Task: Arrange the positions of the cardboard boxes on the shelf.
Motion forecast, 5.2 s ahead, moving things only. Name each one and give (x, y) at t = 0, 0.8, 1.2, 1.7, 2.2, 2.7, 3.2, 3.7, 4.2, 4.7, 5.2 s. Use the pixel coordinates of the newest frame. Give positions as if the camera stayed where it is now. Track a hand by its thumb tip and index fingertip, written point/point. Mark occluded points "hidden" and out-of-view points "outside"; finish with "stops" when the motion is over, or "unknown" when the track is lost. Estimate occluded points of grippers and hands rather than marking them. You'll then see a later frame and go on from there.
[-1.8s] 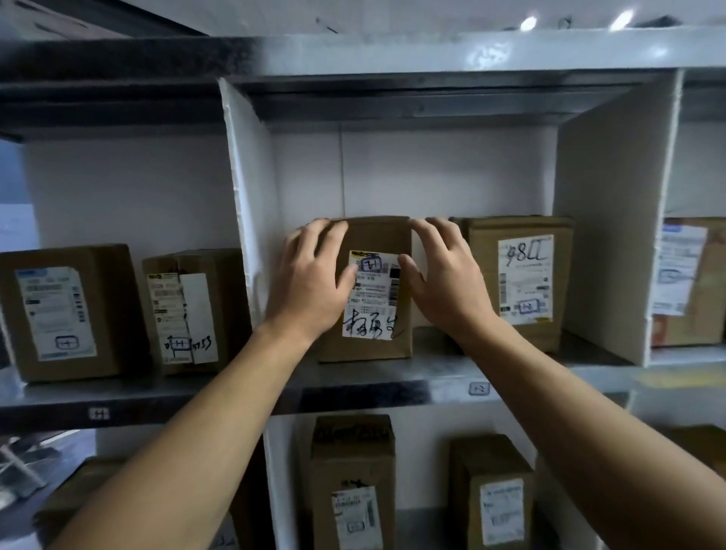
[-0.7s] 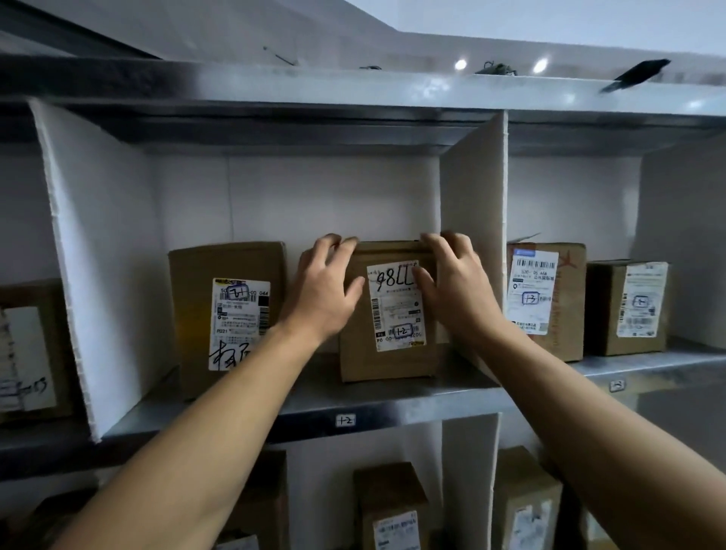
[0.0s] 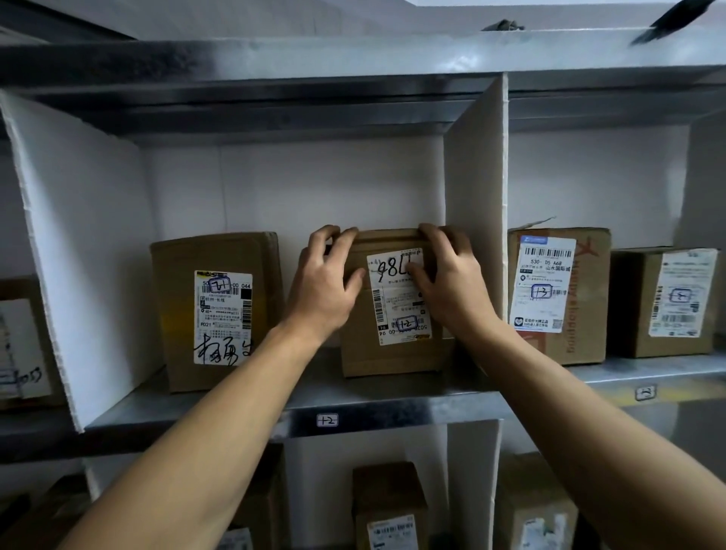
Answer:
cardboard box with red shopping print: (558, 295) (558, 295) (558, 295) (558, 295) (557, 297) (528, 297) (533, 296) (517, 296) stops
left hand: (361, 271)/(351, 231) (365, 333)/(353, 282) (435, 401)/(416, 337) (602, 328)/(580, 277) (578, 256)/(553, 213) (547, 260)/(522, 225) (560, 257)/(537, 219) (673, 274)/(657, 237) (669, 273)/(649, 244) (674, 274)/(659, 246) (682, 278)/(663, 248)
right hand: (413, 263)/(421, 226) (434, 322)/(440, 283) (524, 403)/(524, 352) (660, 338)/(660, 295) (621, 259)/(618, 224) (584, 255)/(580, 223) (598, 258)/(599, 224) (719, 271)/(717, 241) (701, 273)/(694, 246) (704, 276)/(699, 247) (714, 275)/(709, 244)

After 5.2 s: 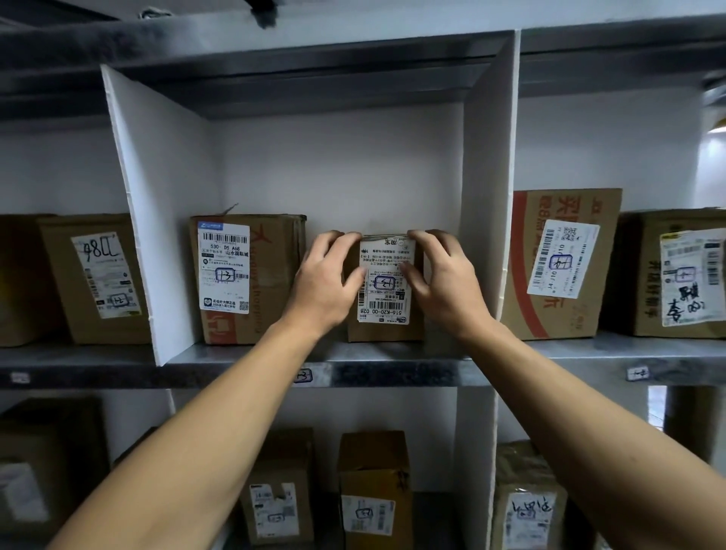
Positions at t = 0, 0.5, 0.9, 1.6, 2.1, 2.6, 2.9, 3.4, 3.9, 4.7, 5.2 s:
cardboard box with black handwriting on label: (678, 273) (678, 273) (678, 273) (678, 273) (678, 273) (678, 273) (678, 273) (678, 273) (678, 273) (690, 274) (711, 274)
left hand: (362, 267)/(355, 236) (364, 299)/(360, 261) (447, 346)/(444, 301) (609, 246)/(594, 200) (575, 216)/(555, 162) (565, 220)/(543, 178) (567, 220)/(548, 178) (592, 217)/(577, 174) (720, 253)/(707, 205) (692, 242)/(668, 199) (701, 240)/(680, 197)
right hand: (404, 265)/(410, 233) (426, 297)/(434, 267) (527, 352)/(535, 315) (642, 256)/(649, 220) (597, 213)/(602, 175) (600, 218)/(602, 186) (601, 214)/(602, 185) (653, 226)/(659, 196) outside outside/(724, 204) outside

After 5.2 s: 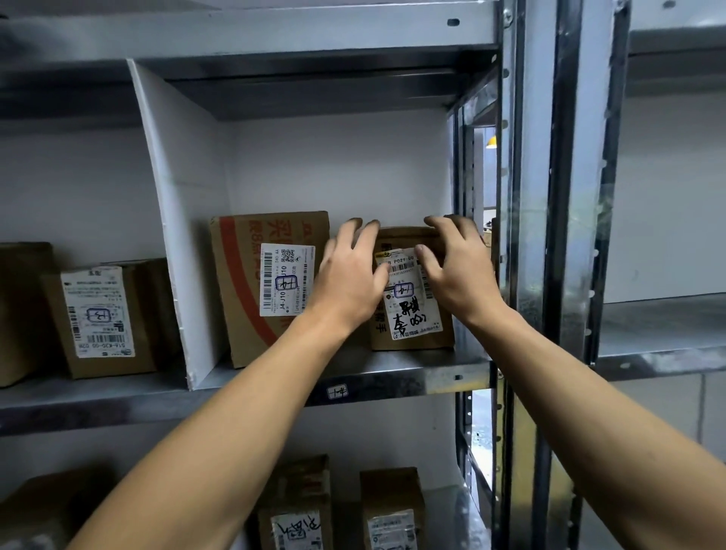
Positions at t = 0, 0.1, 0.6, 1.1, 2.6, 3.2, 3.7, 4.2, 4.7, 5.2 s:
left hand: (386, 258)/(372, 217) (377, 255)/(365, 214) (257, 243)/(236, 199) (252, 248)/(232, 202) outside outside outside outside outside outside
right hand: (420, 244)/(427, 218) (413, 237)/(421, 211) (289, 224)/(292, 188) (299, 232)/(296, 207) outside outside outside outside outside outside

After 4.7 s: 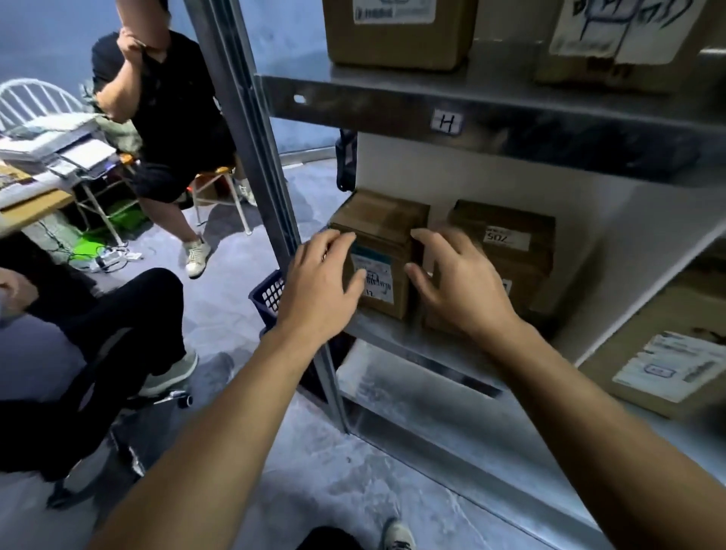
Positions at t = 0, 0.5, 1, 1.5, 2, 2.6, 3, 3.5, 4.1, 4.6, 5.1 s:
cardboard box with teal-striped label: (377, 252) (375, 243) (373, 239) (373, 229) (373, 229) (373, 229) (373, 229) (373, 240) stops
cardboard box with 705 sticker: (499, 261) (499, 261) (499, 261) (480, 265) (492, 272) (505, 273) (506, 283) stops
left hand: (359, 267)/(347, 231) (362, 236)/(360, 218) (365, 237)/(362, 218) (449, 256)/(455, 219) (468, 260)/(472, 235) (474, 253)/(476, 224) (382, 222)/(380, 200) (373, 230)/(370, 222) (368, 236)/(373, 220) (492, 298)/(507, 267) outside
right hand: (410, 267)/(416, 231) (402, 248)/(411, 231) (423, 243)/(434, 223) (509, 267)/(530, 241) (521, 273)/(533, 255) (522, 266)/(542, 245) (423, 242)/(436, 215) (402, 251)/(407, 232) (411, 247)/(426, 237) (558, 349)/(579, 328) outside

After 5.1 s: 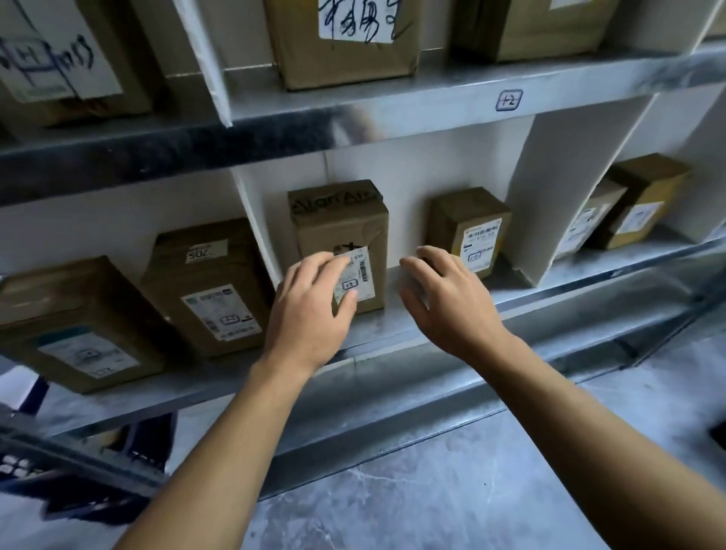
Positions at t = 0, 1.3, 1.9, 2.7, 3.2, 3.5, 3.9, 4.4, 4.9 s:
small cardboard box with white label: (471, 231) (471, 231) (471, 231) (456, 241) (458, 241) (459, 239) (471, 235) (476, 237) (476, 237)
left hand: (350, 289)/(342, 255) (340, 229)/(324, 214) (349, 214)/(334, 195) (475, 232)/(463, 208) (467, 234)/(459, 218) (467, 233)/(458, 217) (473, 236)/(458, 213) (500, 270)/(486, 241) (599, 299)/(581, 270)
right hand: (406, 285)/(406, 264) (384, 220)/(381, 199) (407, 213)/(402, 189) (497, 223)/(492, 200) (497, 226)/(489, 207) (497, 223)/(489, 206) (507, 223)/(502, 206) (548, 265)/(540, 248) (658, 302)/(650, 279)

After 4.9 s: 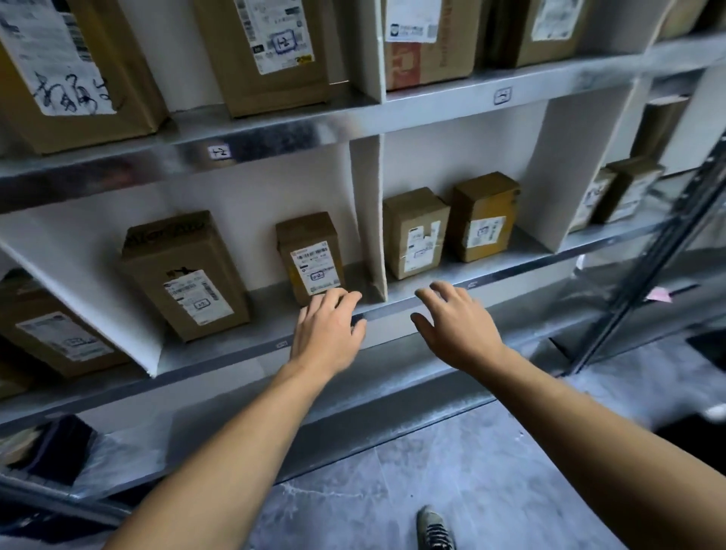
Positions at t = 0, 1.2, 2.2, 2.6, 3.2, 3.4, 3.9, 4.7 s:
orange-brown taped box: (483, 217) (483, 217) (483, 217) (486, 217) (486, 217) (493, 213) (502, 208) (511, 205)
left hand: (363, 313)/(356, 287) (437, 217)/(421, 203) (428, 207)/(416, 191) (483, 194)/(473, 177) (492, 208)/(481, 195) (498, 205)/(487, 192) (503, 202)/(489, 188) (549, 238)/(532, 218)
right hand: (414, 314)/(420, 293) (468, 216)/(468, 209) (452, 199)/(447, 187) (507, 191)/(499, 175) (516, 198)/(506, 186) (521, 196)/(511, 185) (524, 192)/(514, 181) (583, 235)/(577, 224)

